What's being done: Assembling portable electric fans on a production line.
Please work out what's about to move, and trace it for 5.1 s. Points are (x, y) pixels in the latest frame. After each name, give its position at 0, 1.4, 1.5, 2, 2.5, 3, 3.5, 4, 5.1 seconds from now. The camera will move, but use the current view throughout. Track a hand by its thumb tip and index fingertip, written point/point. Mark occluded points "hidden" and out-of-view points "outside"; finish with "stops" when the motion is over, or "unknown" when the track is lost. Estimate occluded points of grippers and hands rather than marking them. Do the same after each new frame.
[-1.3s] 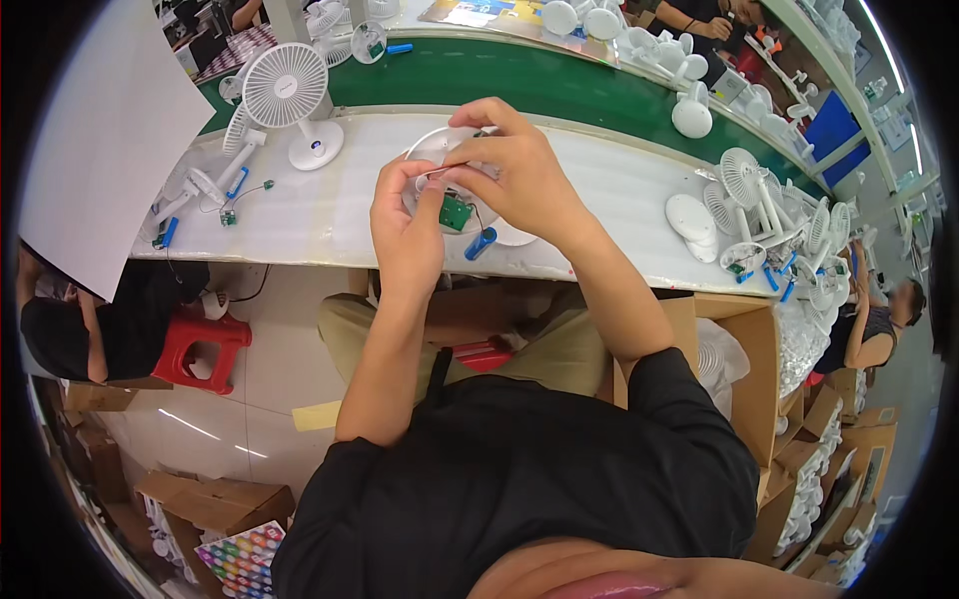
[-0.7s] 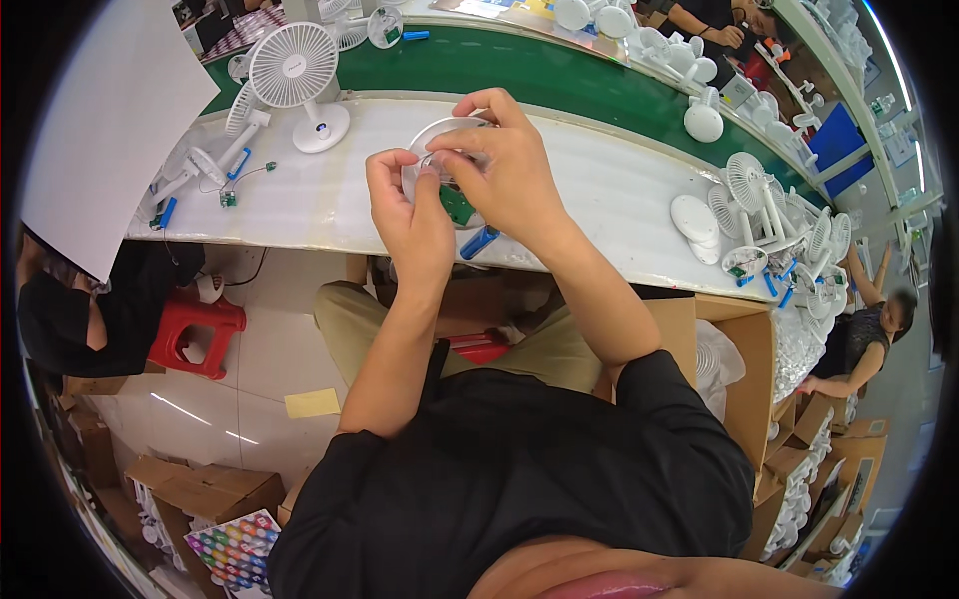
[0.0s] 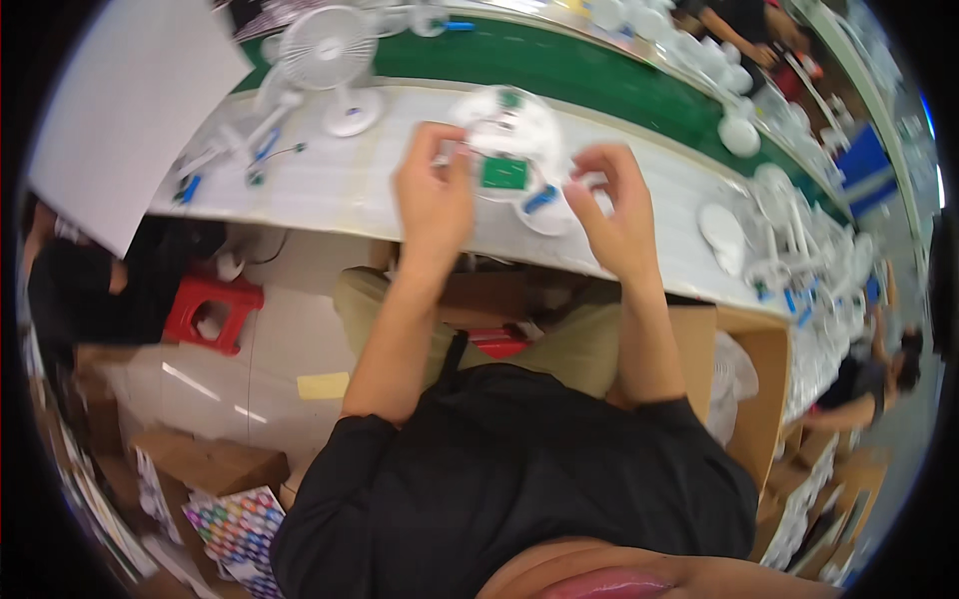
white portable fan: (505, 142) (502, 168) (506, 167) (514, 166) (527, 173) (495, 160) (461, 125) (471, 152) (481, 181)
blue cylindrical battery: (539, 199) (529, 261) (532, 256) (513, 220) (522, 185) (493, 164) (463, 131) (468, 152) (477, 182)
left hand: (462, 156)/(465, 140) (465, 178)/(466, 161) (467, 181)/(468, 165) (475, 182)/(479, 166) (487, 191)/(492, 174) (468, 174)/(462, 163) (431, 141)/(426, 126) (433, 171)/(430, 154) (436, 206)/(430, 188)
right hand: (570, 191)/(579, 162) (540, 244)/(532, 220) (545, 252)/(532, 226) (537, 225)/(530, 209) (554, 193)/(561, 180) (517, 167)/(520, 160) (489, 151)/(487, 123) (592, 160)/(587, 139) (633, 233)/(644, 216)

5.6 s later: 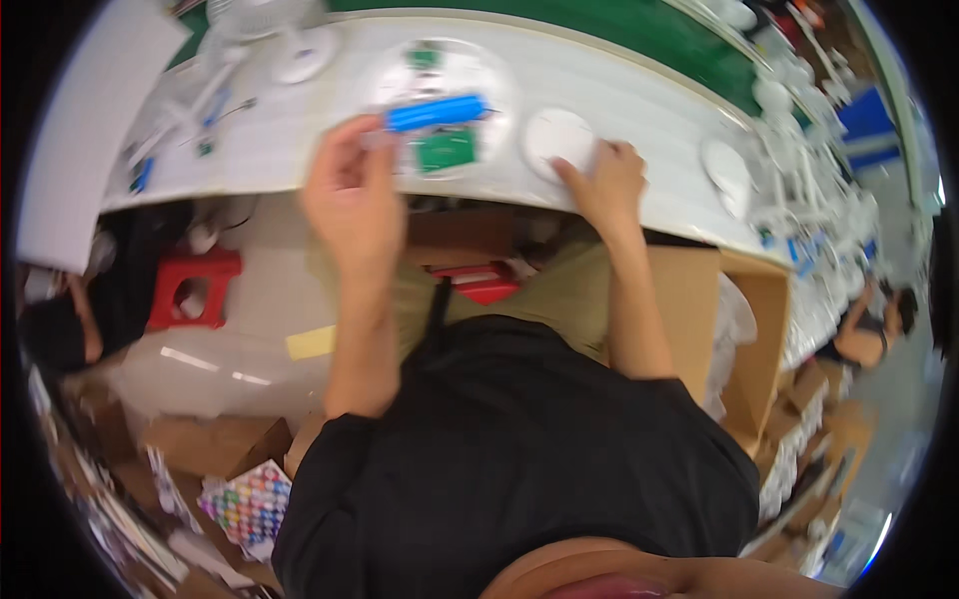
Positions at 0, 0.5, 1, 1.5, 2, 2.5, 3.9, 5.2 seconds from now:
white portable fan: (441, 108) (542, 76) (321, 220) (407, 104) (471, 114) (462, 140) (537, 142) (558, 38)
blue cylindrical battery: (435, 112) (545, 78) (344, 203) hidden hidden hidden hidden hidden
white round base cover: (560, 145) (621, 123) (404, 470) (447, 141) (491, 161) (480, 217) hidden hidden
left hand: (387, 148)/(382, 121) (505, 99)/(507, 82) (284, 236)/(247, 191) (372, 178)/(339, 139) (430, 233)/(371, 166) (414, 266)/(378, 205) (307, 148)/(425, 155) (208, 64)/(272, 48)
right hand: (562, 167)/(599, 151) (631, 131)/(652, 107) (513, 311)/(554, 224) (482, 139)/(502, 79) (524, 178)/(549, 97) (492, 241)/(491, 150) (431, 274)/(394, 151) (396, 258)/(398, 86)

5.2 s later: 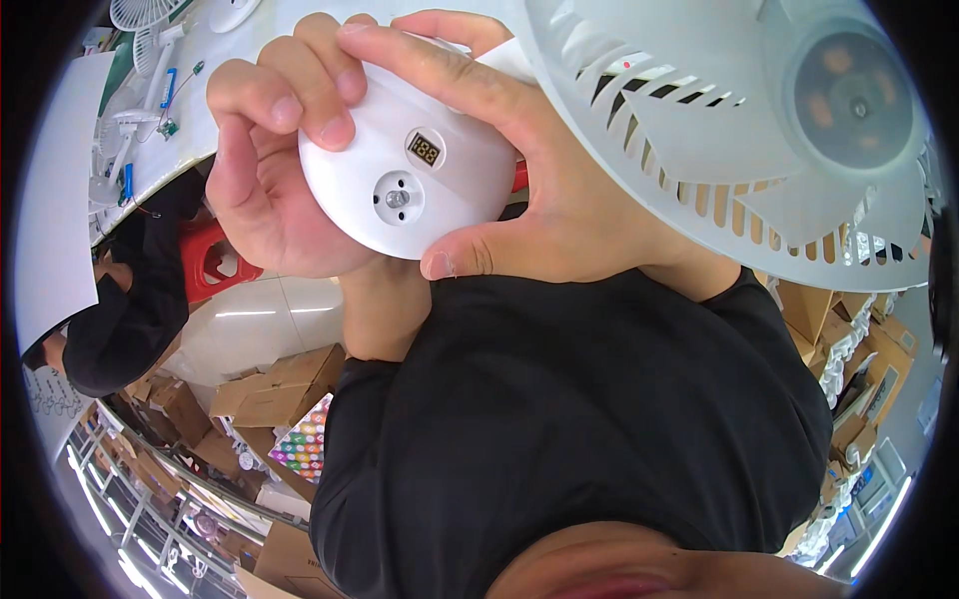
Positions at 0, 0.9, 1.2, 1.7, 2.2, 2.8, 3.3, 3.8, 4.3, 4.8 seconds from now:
white portable fan: (524, 97) (576, 126) (591, 169) (596, 201) (513, 41) outside outside stops
white round base cover: hidden hidden (466, 218) (467, 236) (463, 138) outside outside stops
white portable fan: hidden hidden hidden hidden outside outside outside outside outside (519, 48)
blue cylindrical battery: hidden hidden hidden hidden outside outside outside outside (541, 76) (524, 134)
left hand: (214, 151)/(268, 137) (372, 250)/(474, 214) (364, 133)/(472, 129) (360, 180)/(494, 157) (385, 73)/(413, 74) (429, 72)/(431, 74) outside outside outside (488, 50)/(481, 39)
right hand: (427, 252)/(398, 90) (498, 271)/(445, 104) (499, 273)/(486, 78) (490, 283)/(509, 142) (472, 155)/(451, 96) outside outside outside (573, 13)/(542, 15) (595, 57)/(616, 14)

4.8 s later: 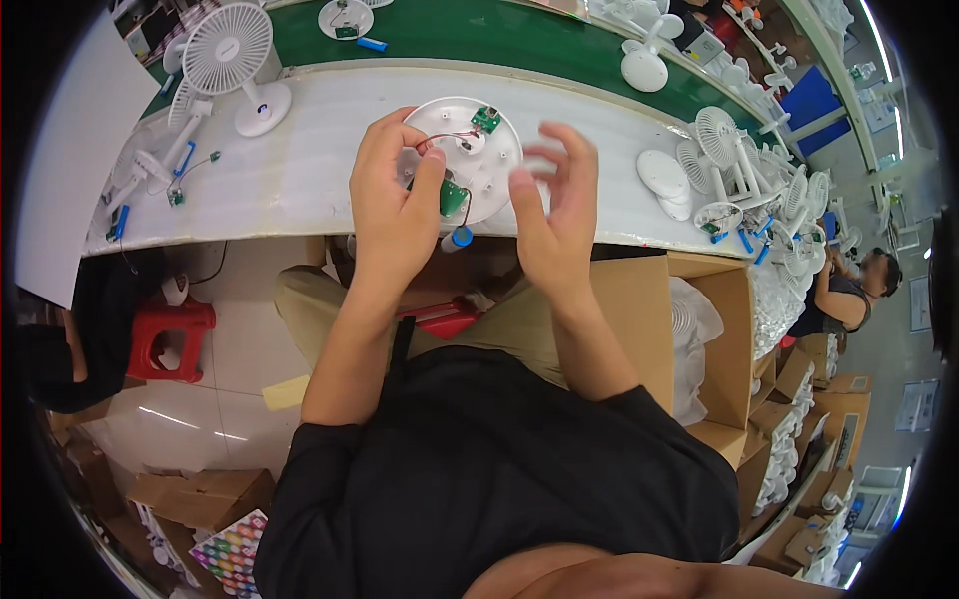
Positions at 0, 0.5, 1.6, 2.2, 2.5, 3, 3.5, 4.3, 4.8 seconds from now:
white portable fan: (460, 160) (445, 164) (485, 176) (516, 152) (517, 156) (508, 154) (455, 154) (475, 170) (475, 172)
blue cylindrical battery: (457, 238) (471, 240) (513, 245) (541, 249) (534, 189) (509, 156) (465, 153) (480, 173) hidden
white round base cover: (662, 174) (662, 174) (662, 174) (662, 174) (662, 174) (662, 174) (662, 174) (589, 201) (503, 203)
left hand: (435, 158)/(431, 148) (420, 163)/(416, 145) (442, 182)/(454, 163) (469, 168)/(476, 147) (472, 176)/(479, 155) (459, 167)/(468, 145) (410, 154)/(413, 136) (423, 184)/(414, 138) (431, 222)/(411, 171)
right hand: (522, 164)/(539, 128) (447, 146)/(436, 139) (480, 137)/(469, 116) (560, 244)/(554, 213) (562, 206)/(553, 167) (543, 165)/(547, 141) (598, 140)/(604, 119) (615, 210)/(632, 174) (527, 205)/(545, 158)

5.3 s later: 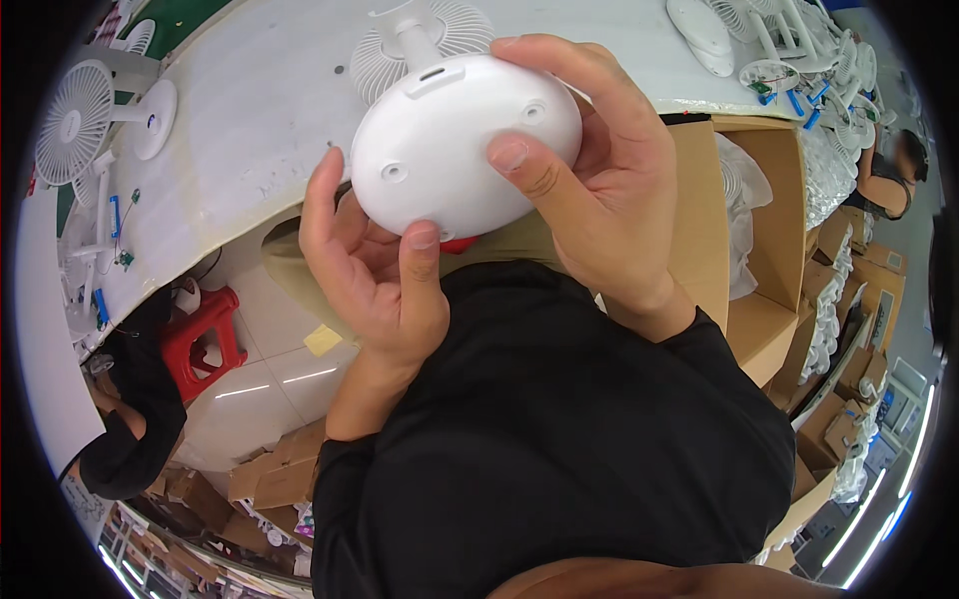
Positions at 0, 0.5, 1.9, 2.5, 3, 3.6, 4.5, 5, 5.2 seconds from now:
white portable fan: (435, 90) (433, 96) (480, 214) (421, 347) (428, 319) (425, 289) (298, 344) outside outside
white round base cover: (466, 147) (466, 159) hidden hidden hidden hidden (304, 407) outside outside
left hand: (420, 222)/(346, 153) (412, 222)/(374, 156) (257, 369)/(370, 282) (255, 261)/(323, 271) (236, 274)/(319, 268) (257, 361)/(342, 317) (273, 231)/(326, 197) outside outside/(433, 578)
right hand: (498, 160)/(501, 55) (470, 179)/(454, 112) (420, 296)/(361, 190) (411, 348)/(345, 211) (398, 355)/(340, 192) (391, 360)/(333, 192) (398, 311)/(326, 176) outside outside

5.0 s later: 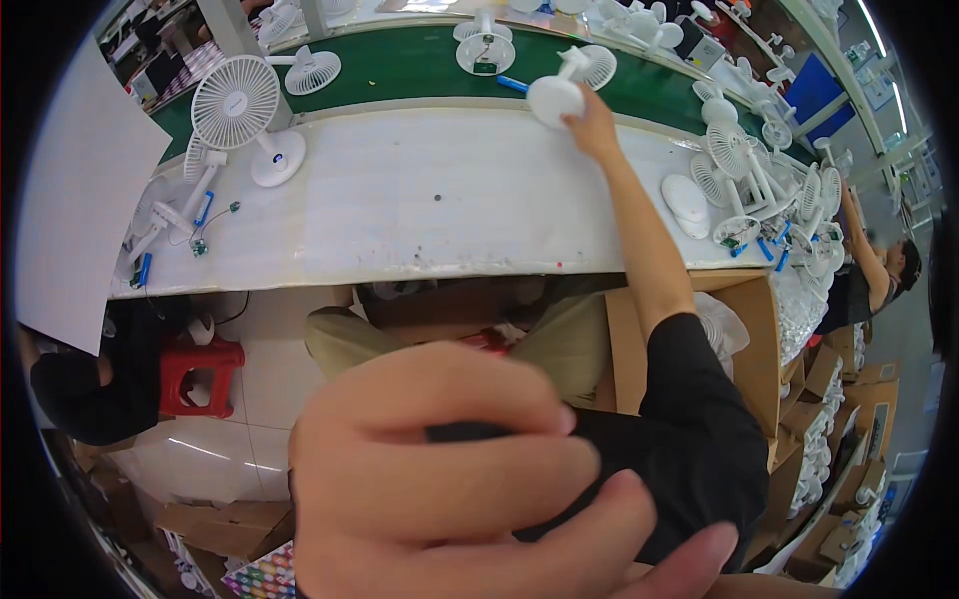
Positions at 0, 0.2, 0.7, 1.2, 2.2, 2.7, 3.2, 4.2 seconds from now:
white portable fan: (569, 82) (641, 89) stops
white round base cover: (553, 102) (636, 92) stops
white portable fan: (484, 45) (484, 45) (443, 54) (444, 79) (483, 259) (487, 253) (512, 250) (529, 214)
blue cylindrical battery: (512, 84) (512, 84) (512, 84) (470, 136) (501, 324) (514, 326) (537, 313) (532, 250)
left hand: (585, 470)/(586, 467) (559, 451)/(555, 445) (417, 63)/(420, 55) (409, 75)/(413, 72) (484, 287)/(474, 263) (452, 246)/(435, 228) (465, 244)/(469, 234) (476, 230)/(480, 213)
right hand: (570, 118)/(575, 85) (620, 113)/(635, 85) (513, 149)/(521, 138) (518, 141)/(521, 133) (537, 257)/(518, 231) (490, 235)/(477, 219) (505, 212)/(501, 212) (568, 266)/(559, 231)

